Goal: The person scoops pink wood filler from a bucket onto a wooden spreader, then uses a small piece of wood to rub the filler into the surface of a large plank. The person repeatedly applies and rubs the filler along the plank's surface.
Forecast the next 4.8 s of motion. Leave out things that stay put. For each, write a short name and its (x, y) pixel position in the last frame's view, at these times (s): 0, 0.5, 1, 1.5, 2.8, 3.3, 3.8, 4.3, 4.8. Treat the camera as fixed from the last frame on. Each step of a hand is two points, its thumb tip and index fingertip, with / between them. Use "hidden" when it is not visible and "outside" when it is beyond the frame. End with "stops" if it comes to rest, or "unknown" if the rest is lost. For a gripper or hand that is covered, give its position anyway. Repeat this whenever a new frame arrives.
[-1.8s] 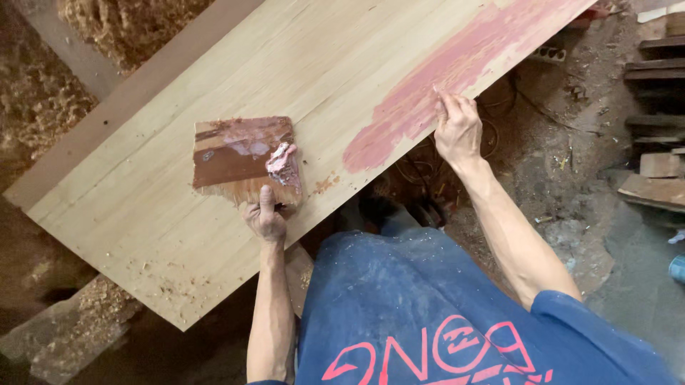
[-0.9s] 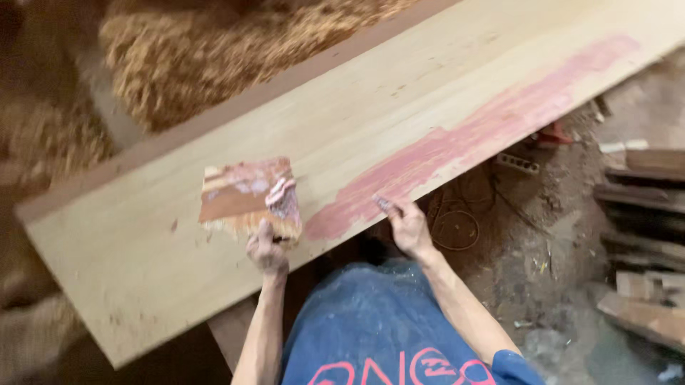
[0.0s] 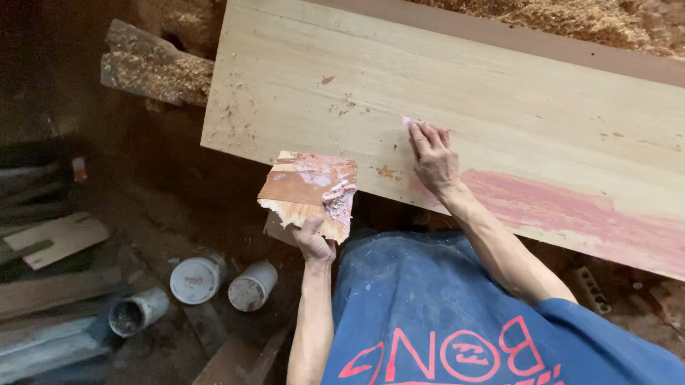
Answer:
brown plywood scrap palette with pink filler: (310, 192) (266, 144) (274, 137) (269, 129) (220, 127) (225, 128) (229, 132) (233, 134) (238, 134)
small flat filler scraper: (411, 124) (384, 120) (359, 129) (283, 149) (323, 103) (308, 98) (288, 97) (271, 94) (270, 102)
left hand: (320, 216)/(304, 193) (254, 164)/(262, 152) (257, 147)/(270, 153) (253, 142)/(267, 141) (205, 144)/(225, 130) (212, 147)/(227, 133) (217, 152)/(233, 138) (222, 154)/(240, 139) (225, 155)/(242, 139)
right hand: (413, 140)/(414, 124) (386, 141)/(386, 123) (366, 136)/(361, 122) (296, 162)/(282, 151) (330, 122)/(322, 105) (316, 119)/(306, 101) (298, 117)/(287, 100) (283, 116)/(270, 98) (274, 109)/(268, 99)

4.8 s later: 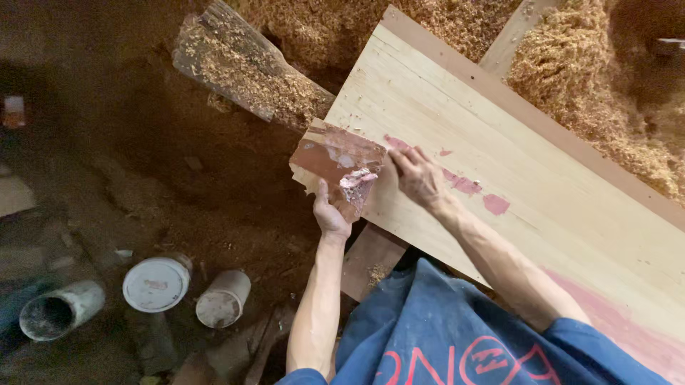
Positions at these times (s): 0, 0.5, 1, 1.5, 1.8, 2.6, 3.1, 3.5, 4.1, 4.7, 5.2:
brown plywood scrap palette with pink filler: (337, 165) (316, 191) (349, 191) (383, 196) (378, 185) (349, 137) (344, 139) (316, 136) (310, 138) (350, 124) (375, 172)
small flat filler scraper: (391, 153) (395, 152) (473, 184) (473, 214) (490, 210) (459, 192) (439, 176) (410, 145) (465, 171) (464, 178) (480, 220)
left hand: (319, 181)/(335, 169) (302, 208)/(313, 188) (336, 208)/(345, 192) (372, 206)/(378, 192) (367, 194)/(375, 182) (336, 148)/(354, 132) (328, 151)/(341, 138) (302, 153)/(319, 136) (293, 151)/(309, 137) (336, 135)/(350, 122) (363, 182)/(367, 167)
right hand: (391, 160)/(389, 149) (417, 155)/(402, 153) (496, 197)/(476, 193) (468, 233)/(470, 217) (486, 222)/(493, 208) (457, 208)/(459, 190) (436, 187)/(438, 177) (410, 167)/(410, 150) (466, 170)/(469, 167) (458, 190)/(469, 175) (497, 218)/(484, 210)

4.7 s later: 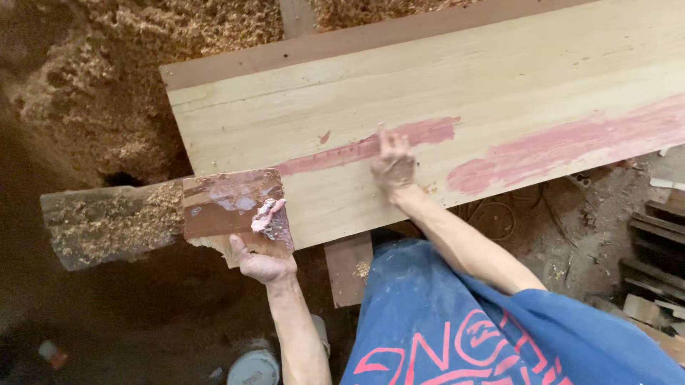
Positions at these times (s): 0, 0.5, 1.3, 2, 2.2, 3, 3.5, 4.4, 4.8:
brown plywood scrap palette with pink filler: (236, 214) (290, 224) (255, 222) (225, 229) (226, 224) (228, 227) (225, 225) (218, 218) (221, 220)
small flat filler scraper: (382, 133) (424, 158) (273, 121) (185, 130) (176, 123) (167, 129) (174, 117) (284, 93) (276, 100)
left hand: (229, 237)/(238, 208) (284, 247)/(284, 222) (253, 246)/(250, 228) (222, 252)/(225, 231) (224, 249)/(230, 231) (223, 249)/(230, 229) (221, 247)/(228, 227) (213, 241)/(219, 219) (216, 242)/(224, 219)
right hand: (387, 147)/(384, 126) (435, 143)/(420, 145) (284, 128)/(273, 114) (204, 131)/(176, 126) (193, 131)/(172, 120) (189, 141)/(170, 132) (200, 128)/(176, 116) (305, 107)/(289, 91) (291, 106)/(275, 95)

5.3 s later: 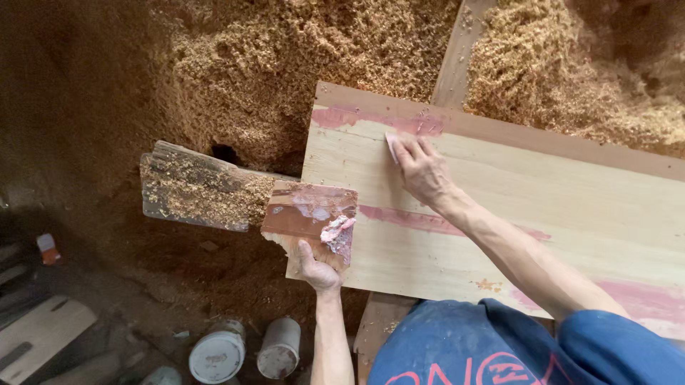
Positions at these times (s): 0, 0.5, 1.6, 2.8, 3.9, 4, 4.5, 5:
brown plywood scrap palette with pink filler: (310, 221) (310, 223) (427, 210) (473, 223) (476, 217) stops
small flat filler scraper: (393, 143) (395, 107) (607, 180) (604, 172) (601, 181) (599, 187) (640, 189) (576, 165)
left hand: (299, 242)/(306, 221) (300, 244)/(310, 222) (417, 228)/(434, 211) (468, 239)/(461, 223) (470, 232)/(462, 215) (468, 231)/(462, 216) (463, 233)/(458, 218) (471, 232)/(461, 213)
right hand: (407, 155)/(400, 140) (391, 113)/(397, 101) (605, 199)/(616, 180) (604, 189)/(605, 173) (602, 194)/(602, 181) (606, 197)/(603, 183) (633, 203)/(637, 188) (572, 177)/(573, 169)

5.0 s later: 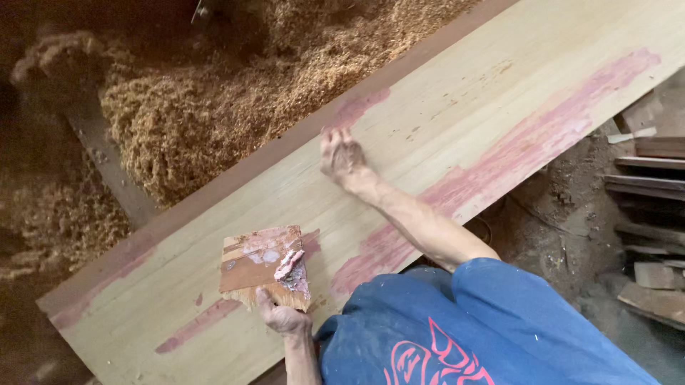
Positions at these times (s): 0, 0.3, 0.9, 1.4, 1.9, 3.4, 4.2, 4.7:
brown plywood scrap palette with pink filler: (264, 267) (276, 252) (325, 216) (322, 223) (313, 220) (285, 257) (340, 208) (301, 237)
small flat filler scraper: (325, 135) (354, 192) (364, 227) (360, 250) (369, 250) (420, 167) (493, 123) (416, 146)
left hand: (258, 291)/(257, 272) (270, 272)/(272, 254) (312, 232)/(328, 227) (319, 237)/(327, 233) (313, 239)/(320, 233) (282, 275)/(303, 276) (338, 228)/(351, 226) (299, 260)/(306, 246)
right hand: (330, 147)/(330, 137) (360, 197)/(357, 190) (381, 239)/(372, 234) (384, 256)/(368, 252) (386, 251)/(376, 245) (438, 172)/(428, 166) (504, 123)/(500, 116) (419, 150)/(423, 153)

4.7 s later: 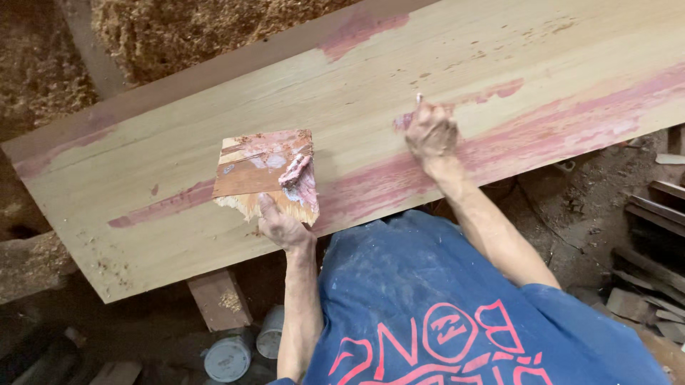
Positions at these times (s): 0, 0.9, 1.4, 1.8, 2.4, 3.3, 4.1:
brown plywood scrap palette with pink filler: (268, 174) (177, 222) (169, 234) (164, 253) (212, 218) (407, 101) (500, 62)
small flat filler scraper: (418, 102) (265, 182) (325, 141) (292, 142) (372, 135) (604, 32) (650, 76)
left hand: (260, 197)/(271, 184) (170, 243)/(188, 227) (162, 258)/(178, 239) (159, 275)/(169, 256) (208, 241)/(219, 225) (404, 124)/(404, 116) (494, 81)/(485, 70)
right hand: (420, 107)/(424, 112) (279, 196)/(259, 179) (330, 156)/(332, 142) (299, 162)/(297, 139) (377, 138)/(370, 134) (598, 44)/(604, 38) (677, 66)/(648, 67)

